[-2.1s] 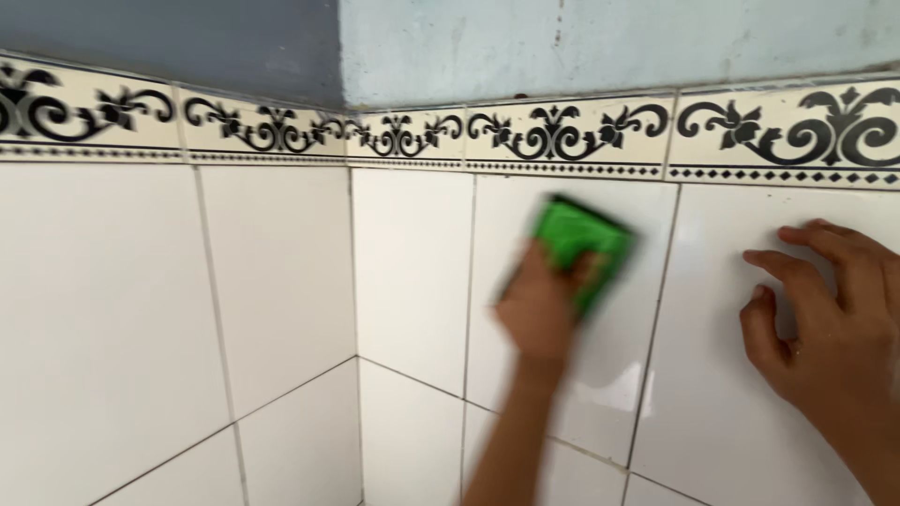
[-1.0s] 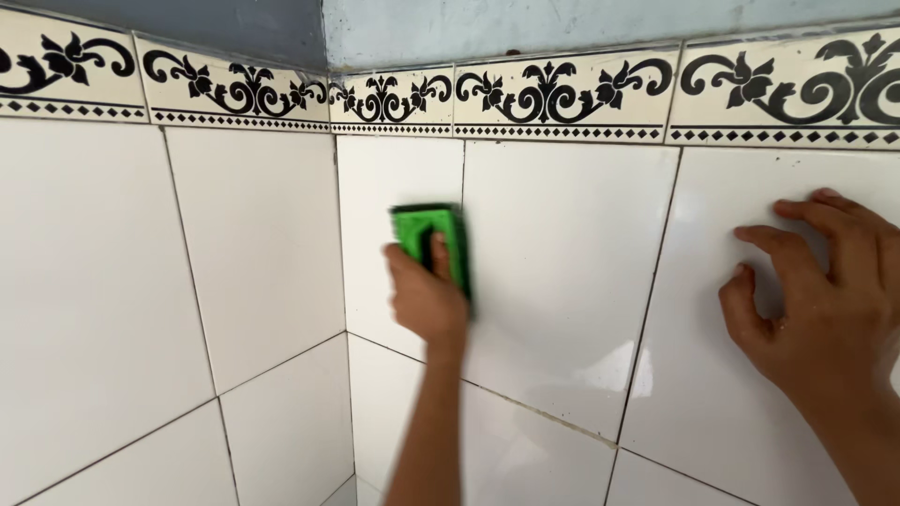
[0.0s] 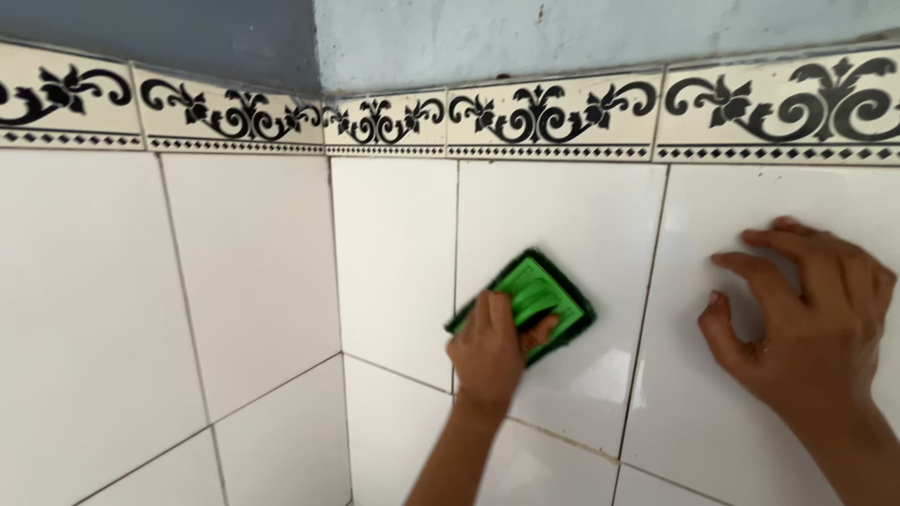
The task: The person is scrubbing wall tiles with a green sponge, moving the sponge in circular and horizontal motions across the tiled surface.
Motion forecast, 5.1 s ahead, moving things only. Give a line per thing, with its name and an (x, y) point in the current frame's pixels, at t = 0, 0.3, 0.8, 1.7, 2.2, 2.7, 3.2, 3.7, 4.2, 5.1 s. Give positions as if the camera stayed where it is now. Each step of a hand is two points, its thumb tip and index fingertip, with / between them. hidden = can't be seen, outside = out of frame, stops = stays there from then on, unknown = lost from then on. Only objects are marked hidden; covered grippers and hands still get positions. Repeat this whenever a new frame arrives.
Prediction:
green scrubbing sponge with handle: (530, 309) (472, 197) (496, 178) (420, 315) (414, 369) (528, 412) (446, 377) (508, 457) (368, 421) outside
left hand: (554, 307)/(504, 308) (485, 197)/(448, 205) (508, 193)/(474, 191) (447, 322)/(399, 322) (438, 363)/(395, 369) (560, 421)/(511, 416) (477, 382)/(429, 381) (538, 471)/(493, 460) (391, 416)/(357, 430) outside
right hand: (728, 286)/(729, 267) (723, 282)/(725, 263) (733, 288)/(739, 265) (749, 308)/(762, 286) (726, 304)/(734, 288) unknown

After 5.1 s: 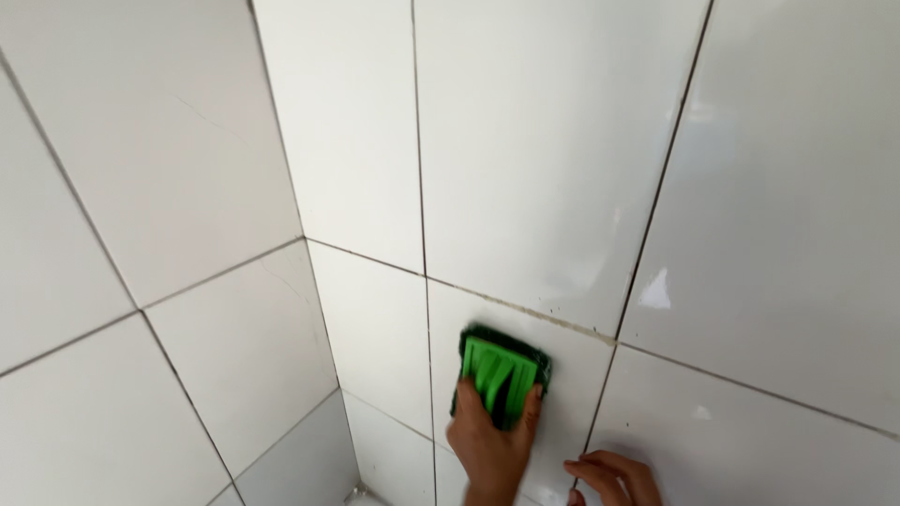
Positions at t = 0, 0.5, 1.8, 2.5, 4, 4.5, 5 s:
green scrubbing sponge with handle: (501, 377) (548, 390) (450, 403) (426, 386) (564, 67) outside outside
left hand: (529, 381)/(477, 368) (568, 390)/(508, 370) (474, 411)/(427, 396) (444, 390)/(396, 387) (626, 100)/(518, 74) outside outside
right hand: (576, 475)/(574, 461) (580, 483)/(587, 462) outside/(577, 477) (516, 498)/(528, 474) unknown

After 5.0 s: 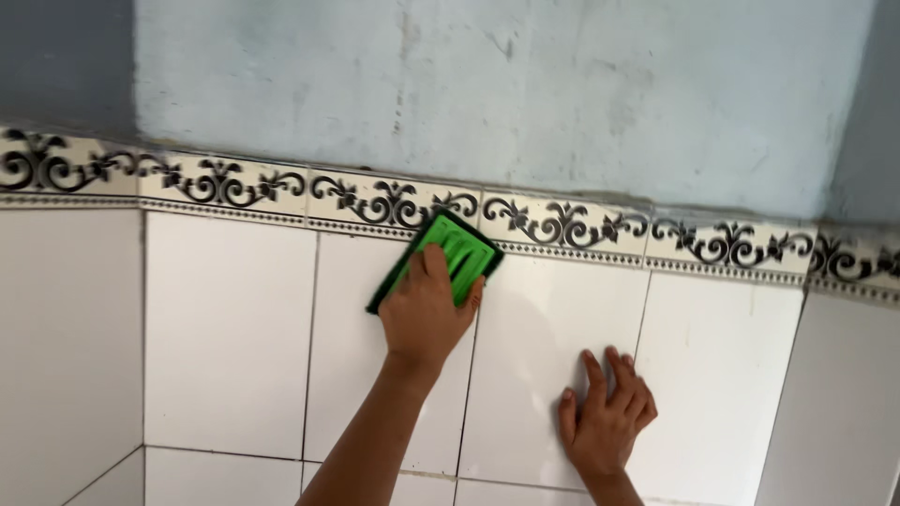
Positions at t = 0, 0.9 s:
green scrubbing sponge with handle: (443, 263) (328, 217)
left hand: (482, 280)/(438, 264) (359, 226)/(298, 204)
right hand: (572, 393)/(591, 358) (595, 399)/(622, 367)

